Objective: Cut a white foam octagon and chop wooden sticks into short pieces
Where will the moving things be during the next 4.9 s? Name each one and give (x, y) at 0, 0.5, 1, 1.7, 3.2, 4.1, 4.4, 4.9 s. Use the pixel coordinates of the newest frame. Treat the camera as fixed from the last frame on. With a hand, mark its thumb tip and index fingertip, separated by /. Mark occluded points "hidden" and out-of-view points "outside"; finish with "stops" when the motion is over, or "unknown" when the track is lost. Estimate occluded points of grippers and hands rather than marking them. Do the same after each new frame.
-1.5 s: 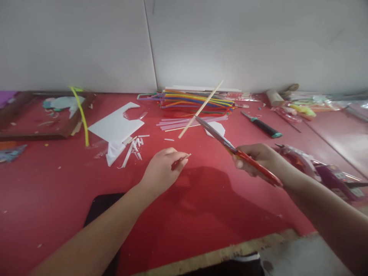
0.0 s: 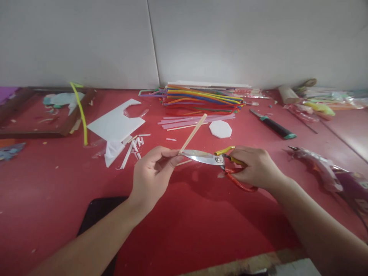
scissors with red and yellow handles: (219, 160) (217, 164) (214, 172) stops
long wooden stick: (193, 134) (205, 149) (217, 169) (214, 161) (215, 160) (215, 161) (214, 165) (212, 162)
left hand: (180, 156)/(179, 157) (182, 163)/(184, 165) (187, 172)/(195, 176) (186, 171)/(194, 175) (186, 171)/(195, 174) (182, 171)/(196, 173) stops
right hand: (219, 172)/(231, 167) (220, 176)/(226, 169) (219, 177)/(221, 173) (222, 177)/(222, 174) (221, 181)/(219, 174) (219, 181)/(220, 174) (219, 182)/(217, 174) (218, 182)/(220, 179)

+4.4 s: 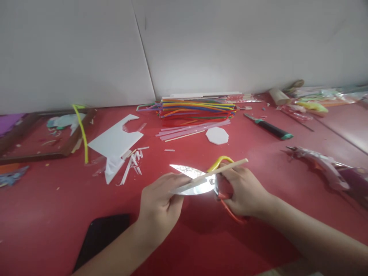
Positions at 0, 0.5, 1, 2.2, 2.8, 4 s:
scissors with red and yellow handles: (212, 182) (211, 182) (210, 182) (210, 182) (211, 183) (214, 174)
long wooden stick: (212, 174) (209, 172) (211, 175) (209, 173) (210, 173) (216, 160)
left hand: (181, 184)/(193, 186) (180, 184)/(194, 184) (182, 184)/(193, 187) (184, 185)/(194, 184) (183, 185)/(195, 184) (187, 175)/(198, 174)
right hand: (220, 191)/(218, 183) (219, 191)/(221, 188) (219, 190)/(215, 182) (219, 191)/(217, 184) (219, 193)/(219, 187) (222, 186)/(224, 179)

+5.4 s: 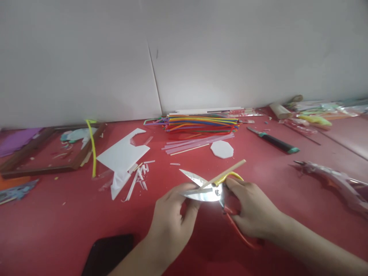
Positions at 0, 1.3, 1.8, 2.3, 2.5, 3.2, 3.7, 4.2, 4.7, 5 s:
scissors with red and yellow handles: (217, 192) (217, 195) (218, 197) (220, 199) (219, 198) (228, 175) (225, 175) stops
long wooden stick: (217, 178) (216, 179) (219, 184) (223, 186) (221, 183) (189, 158) (208, 194) (209, 199) hidden hidden
left hand: (194, 195)/(202, 191) (194, 197)/(202, 196) (194, 202)/(206, 205) (193, 203)/(203, 220) (193, 202)/(201, 222) (181, 179)/(186, 185) (194, 201)/(200, 200) (195, 205)/(198, 213) (195, 214)/(199, 219) (195, 215)/(198, 220)
right hand: (227, 207)/(230, 201) (227, 210)/(229, 202) (230, 209)/(227, 200) (231, 213)/(231, 205) (228, 212)/(229, 202) (236, 184)/(240, 183) (223, 202)/(213, 199) (217, 203)/(211, 199) (219, 208)/(213, 208) (218, 208)/(213, 211)

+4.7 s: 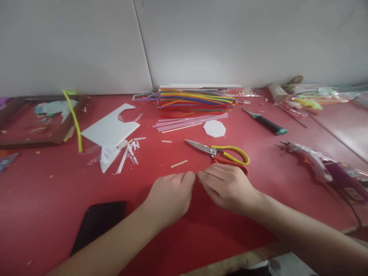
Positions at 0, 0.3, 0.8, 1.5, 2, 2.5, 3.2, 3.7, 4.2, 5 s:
long wooden stick: hidden hidden hidden (199, 180) (199, 174) (200, 176) (214, 184) (200, 170) (194, 169) (193, 169)
left hand: (182, 186)/(185, 190) (182, 186)/(185, 191) (183, 185)/(185, 189) (189, 182)/(190, 190) (197, 176)/(191, 191) (197, 173)/(191, 194) (190, 165)/(196, 167) (189, 167)/(193, 164) (191, 173)/(191, 171) (190, 169)/(192, 168)
right hand: (204, 179)/(199, 180) (203, 180)/(199, 182) (203, 180)/(200, 183) (208, 181)/(200, 183) (207, 178)/(198, 173) (208, 173)/(203, 174) (216, 165)/(205, 164) (200, 168)/(192, 166) (197, 171)/(191, 176) (195, 172)/(191, 175)

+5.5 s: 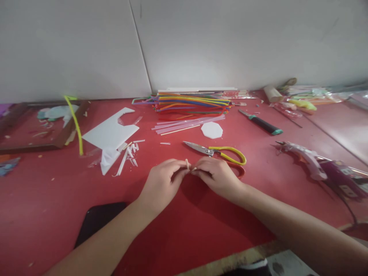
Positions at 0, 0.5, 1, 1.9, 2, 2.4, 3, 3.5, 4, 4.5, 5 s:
scissors with red and yellow handles: (209, 153) (209, 153) (209, 153) (209, 153) (209, 153) (211, 153) (210, 153) (221, 150) (232, 169) (229, 172) hidden
short wooden stick piece: (187, 164) (190, 165) (192, 165) (194, 167) (195, 167) (192, 164) (193, 166) stops
right hand: (196, 170)/(191, 175) (195, 171)/(189, 176) (194, 172)/(191, 178) (217, 155)/(211, 155) (223, 154)/(220, 153) (227, 164)/(228, 161) (226, 163)/(227, 160) (227, 158)/(230, 154) (239, 180)/(243, 170) (238, 179)/(237, 168) unknown

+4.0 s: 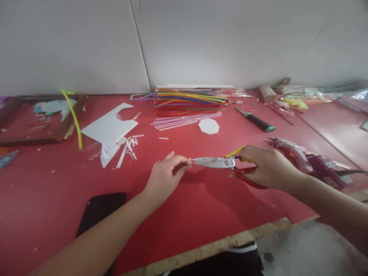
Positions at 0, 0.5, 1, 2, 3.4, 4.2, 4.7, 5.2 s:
scissors with red and yellow handles: (227, 163) (225, 165) hidden (222, 165) (233, 180) (225, 169) stops
long wooden stick: (190, 163) (190, 164) (190, 164) (189, 164) (193, 180) (192, 166) stops
short wooden stick piece: (190, 159) (191, 161) (192, 162) hidden (191, 191) hidden hidden hidden
left hand: (190, 166)/(190, 167) (189, 165)/(190, 166) (189, 165)/(190, 167) (188, 166)/(190, 168) (200, 187)/(191, 187) (191, 171)/(193, 173) (191, 173)/(194, 175) (188, 173)/(192, 175)

